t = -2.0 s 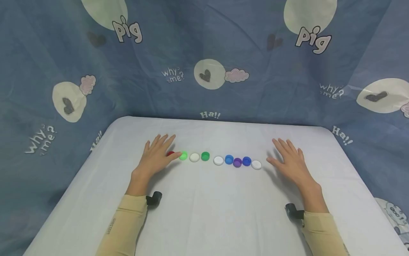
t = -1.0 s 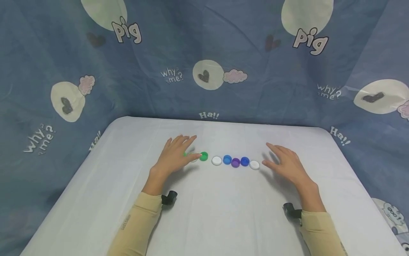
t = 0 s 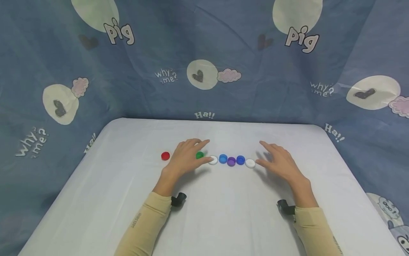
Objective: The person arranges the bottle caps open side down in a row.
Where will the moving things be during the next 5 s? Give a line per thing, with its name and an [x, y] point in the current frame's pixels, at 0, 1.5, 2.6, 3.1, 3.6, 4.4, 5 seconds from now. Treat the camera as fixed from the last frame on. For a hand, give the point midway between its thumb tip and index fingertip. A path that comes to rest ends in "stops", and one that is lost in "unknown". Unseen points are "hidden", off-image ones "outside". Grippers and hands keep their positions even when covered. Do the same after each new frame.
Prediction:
left hand: [205, 149] [228, 154] [242, 160] [242, 162] [242, 162] [244, 158] [245, 159]
right hand: [252, 151] [249, 157] [248, 160] [247, 162] [246, 163] [248, 162] [249, 161]

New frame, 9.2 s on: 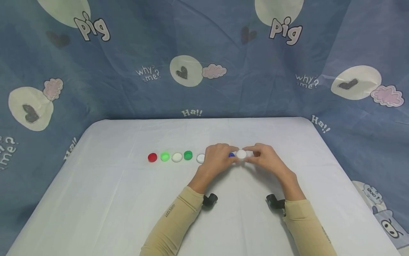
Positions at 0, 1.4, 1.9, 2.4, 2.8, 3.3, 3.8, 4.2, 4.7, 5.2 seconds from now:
left hand: [233, 155] [234, 158] [233, 160] [231, 162] [232, 156] [226, 156] [223, 158] [222, 160] [224, 159] [223, 155]
right hand: [237, 154] [238, 156] [237, 158] [237, 157] [236, 156] [232, 155] [229, 156] stops

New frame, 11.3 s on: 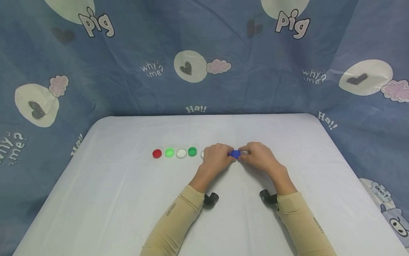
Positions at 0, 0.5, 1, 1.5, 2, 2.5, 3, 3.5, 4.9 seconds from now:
left hand: [227, 157] [225, 153] [222, 154] [218, 155] [219, 156] [220, 155] [221, 151] stops
right hand: [232, 154] [230, 152] [225, 153] [222, 154] [221, 156] [221, 154] [222, 152] stops

